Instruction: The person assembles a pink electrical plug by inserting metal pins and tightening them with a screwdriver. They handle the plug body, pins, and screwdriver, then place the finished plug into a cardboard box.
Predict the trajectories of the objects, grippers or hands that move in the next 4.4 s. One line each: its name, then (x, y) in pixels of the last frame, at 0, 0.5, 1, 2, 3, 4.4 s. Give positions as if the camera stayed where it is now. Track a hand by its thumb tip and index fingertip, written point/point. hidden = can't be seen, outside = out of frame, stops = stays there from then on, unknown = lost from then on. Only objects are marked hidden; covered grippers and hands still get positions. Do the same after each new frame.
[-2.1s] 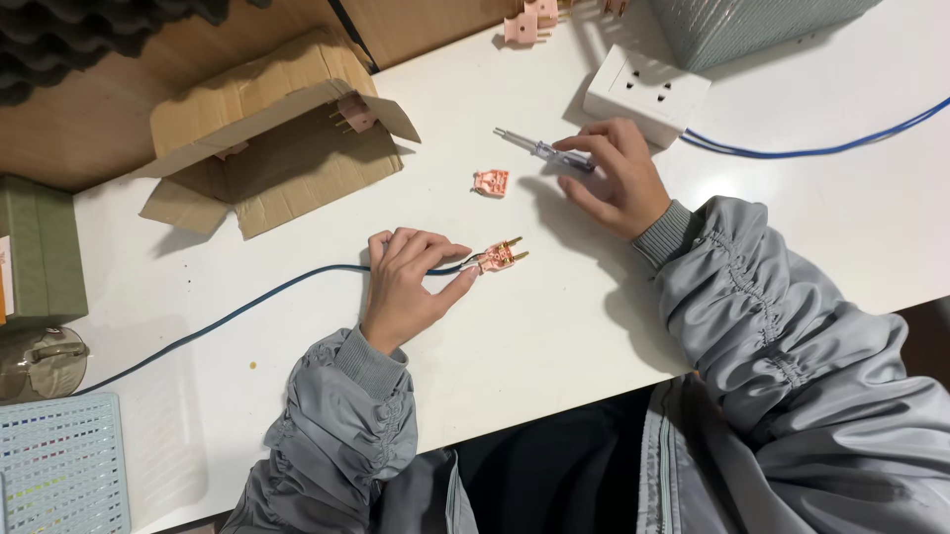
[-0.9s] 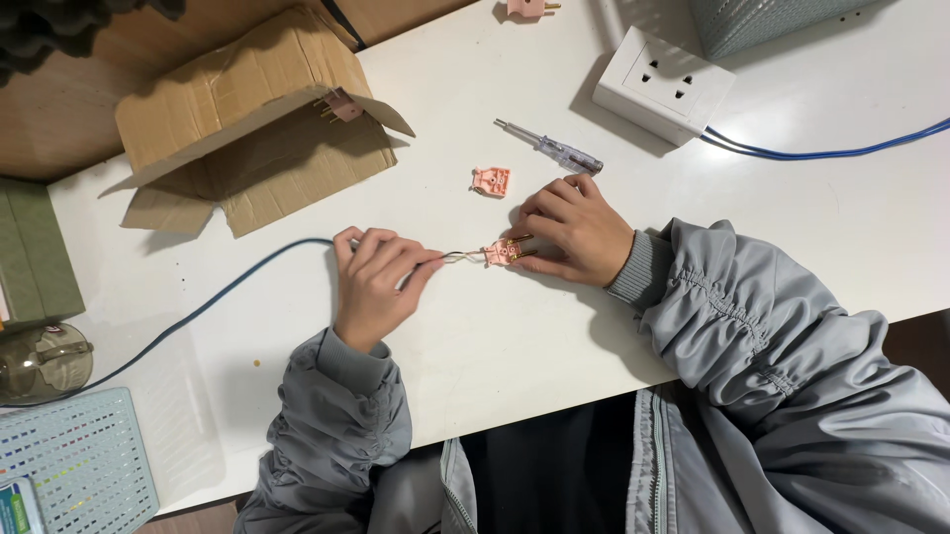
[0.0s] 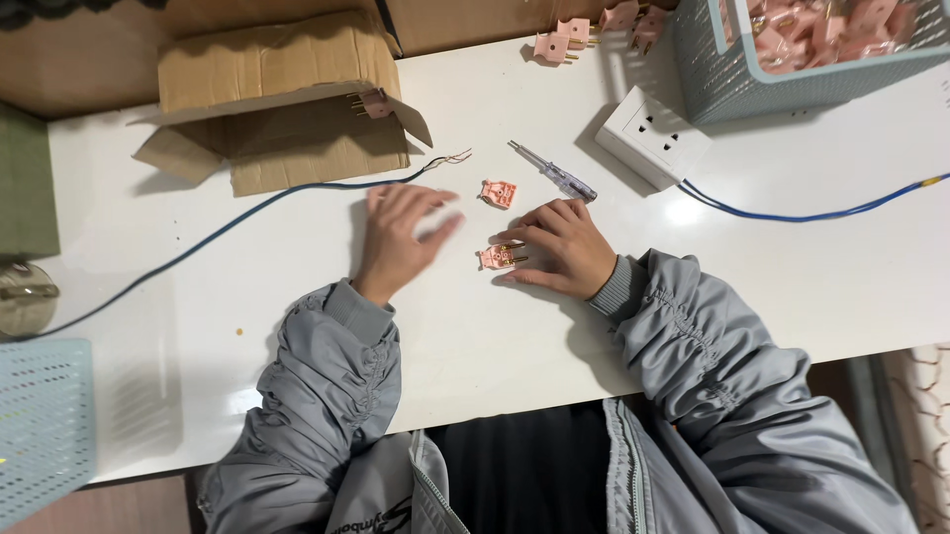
pink plug cover: (497, 193) (497, 193) (500, 190) (527, 193) (520, 178) (520, 178)
left hand: (464, 218)/(458, 196) (493, 273)/(481, 244) (490, 264)/(479, 247) (487, 260)/(475, 244) stops
right hand: (500, 280)/(502, 237) (514, 217)/(516, 181) (500, 213)/(506, 179) (534, 208)/(529, 178) (513, 221)/(509, 197) (525, 227)/(537, 209)

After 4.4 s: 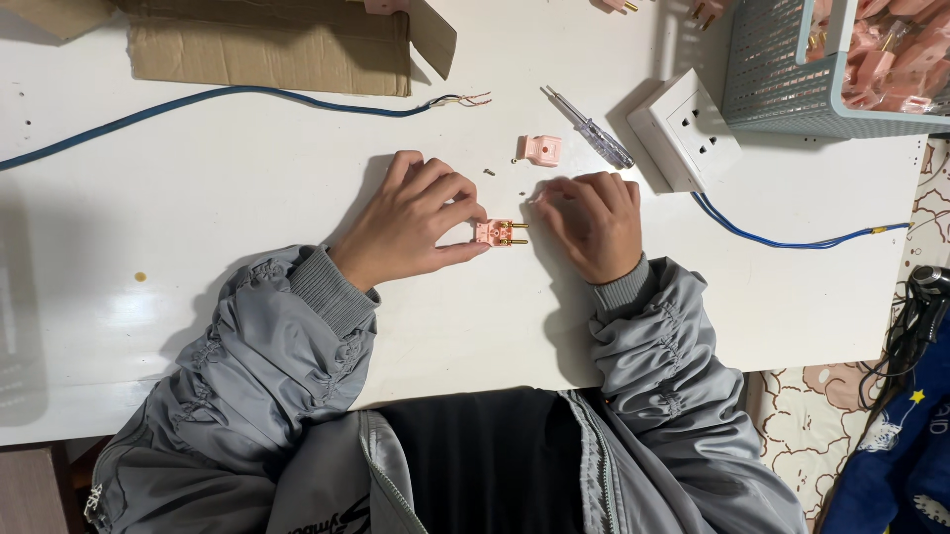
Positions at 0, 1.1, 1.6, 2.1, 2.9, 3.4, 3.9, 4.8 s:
small pink cord clamp: hidden (542, 202) (539, 228) (519, 230) (508, 229) hidden hidden hidden
right hand: (534, 208)/(550, 188) (550, 209)/(580, 207) (548, 237)/(566, 208) (516, 248)/(529, 219) (506, 245)/(515, 218) (530, 195)/(533, 184) (540, 194)/(540, 183) (520, 228)/(523, 226)

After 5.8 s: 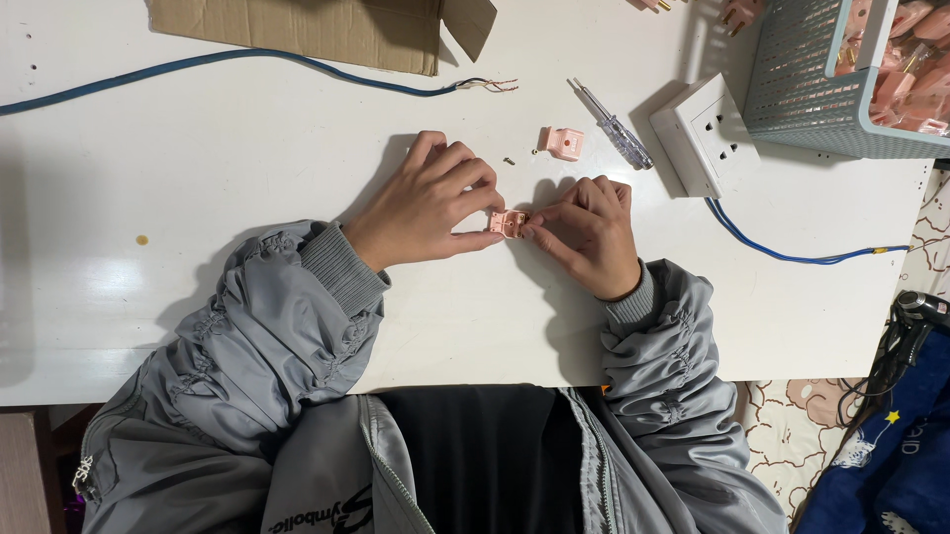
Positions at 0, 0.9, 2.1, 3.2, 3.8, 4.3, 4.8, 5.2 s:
clear-handled screwdriver: (613, 126) (622, 132) (593, 224) (552, 235) (562, 230) (561, 235) (565, 242) (530, 135)
left hand: (501, 228)/(487, 210) (508, 235)/(502, 200) (518, 227)/(499, 213) (527, 229)/(497, 219) (524, 228)/(502, 216) (527, 229)/(500, 214) (525, 237)/(512, 209) (520, 235)/(509, 210)
right hand: (527, 229)/(539, 225) (626, 150)/(645, 140) (627, 234)/(610, 204) (592, 271)/(578, 240) (570, 244)/(594, 224) (598, 266)/(574, 229) (575, 254)/(567, 236) (595, 212)/(607, 200)

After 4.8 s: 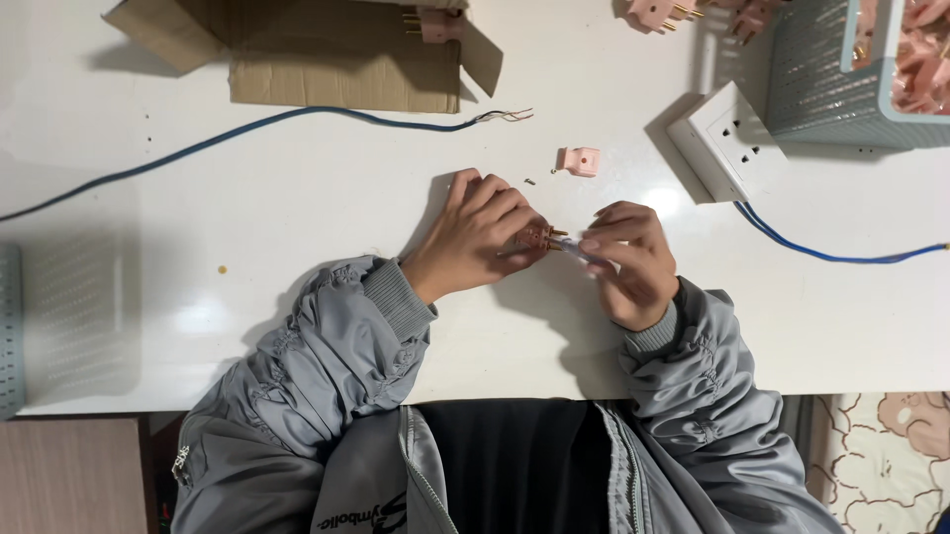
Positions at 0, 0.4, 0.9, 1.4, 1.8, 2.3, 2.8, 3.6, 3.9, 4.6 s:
clear-handled screwdriver: (579, 252) (528, 156) (532, 106) (579, 206) (570, 214) (552, 233) (545, 240) (549, 246) (553, 251) (554, 253)
right hand: (591, 263)/(581, 247) (608, 223)/(619, 211) (542, 127)/(561, 90) (590, 223)/(595, 201) (584, 225)/(593, 204) (589, 232)/(570, 223) (568, 247)/(567, 237) (592, 260)/(564, 240) (584, 263)/(561, 247) (593, 265)/(561, 249)

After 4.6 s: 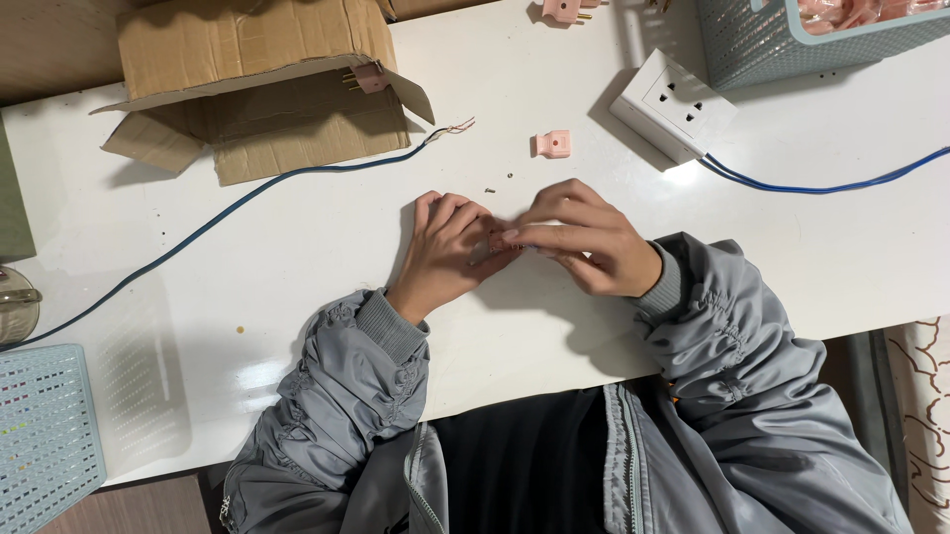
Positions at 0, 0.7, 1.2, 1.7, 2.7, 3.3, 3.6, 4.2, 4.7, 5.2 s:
clear-handled screwdriver: (528, 246) (619, 168) (599, 171) (629, 192) stops
pink plug cover: (552, 144) (552, 144) (552, 144) (499, 239) (499, 239) (504, 241) (506, 240) (506, 240) (506, 240) (495, 240)
left hand: (522, 251)/(496, 235) (519, 255)/(509, 218) (494, 256)/(482, 227) (488, 255)/(476, 226) (494, 257)/(482, 227) (507, 257)/(497, 224) (483, 230)/(474, 204) (478, 223)/(467, 196) (471, 222)/(462, 194) (468, 221)/(462, 195)
right hand: (538, 248)/(508, 241) (646, 176)/(677, 186) (569, 162)/(576, 127) (514, 249)/(503, 228) (513, 248)/(509, 237) (524, 182)/(523, 170) (511, 179)/(519, 169) (513, 176)/(519, 169) (517, 189)/(522, 182) (505, 242)/(513, 230)

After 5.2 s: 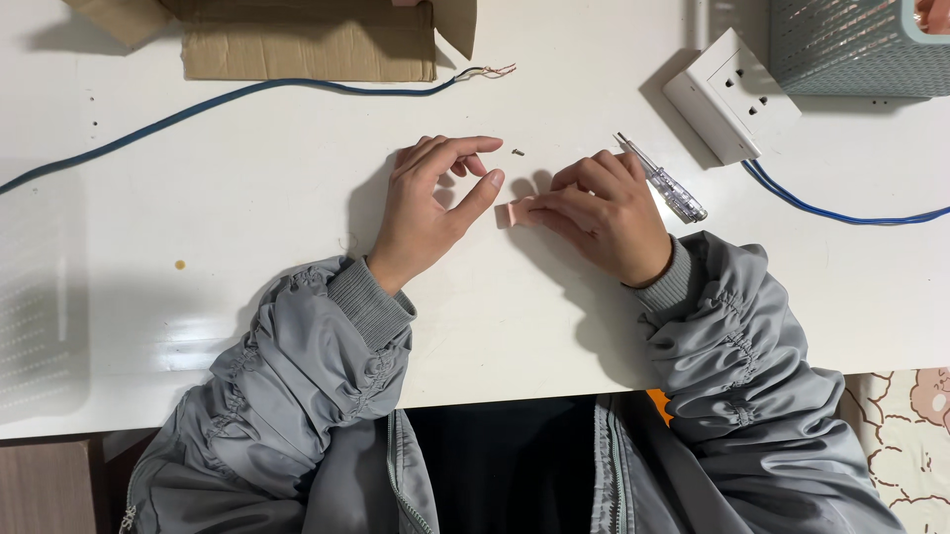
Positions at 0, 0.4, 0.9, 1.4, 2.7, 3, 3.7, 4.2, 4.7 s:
pink plug body with brass pins: (521, 214) (535, 217) (538, 217) (537, 222) (533, 172) (535, 169) (509, 149) (496, 135) (505, 147)
pink plug cover: (518, 211) (532, 213) (534, 215) (534, 220) (532, 171) (532, 169) (507, 150) (495, 136) (503, 149)
left hand: (501, 177)/(499, 144) (524, 230)/(534, 201) (522, 225)/(523, 223) (534, 241)/(545, 202) (510, 184)/(525, 177) (533, 192)/(536, 169) (494, 164)/(503, 161) (482, 156)/(494, 140) (490, 168)/(500, 150)
right hand: (530, 214)/(542, 203) (555, 168)/(555, 161) (556, 160)/(551, 150) (523, 150)/(528, 129) (554, 181)/(552, 178) (542, 180)/(543, 178) outside outside (660, 508)/(724, 389)

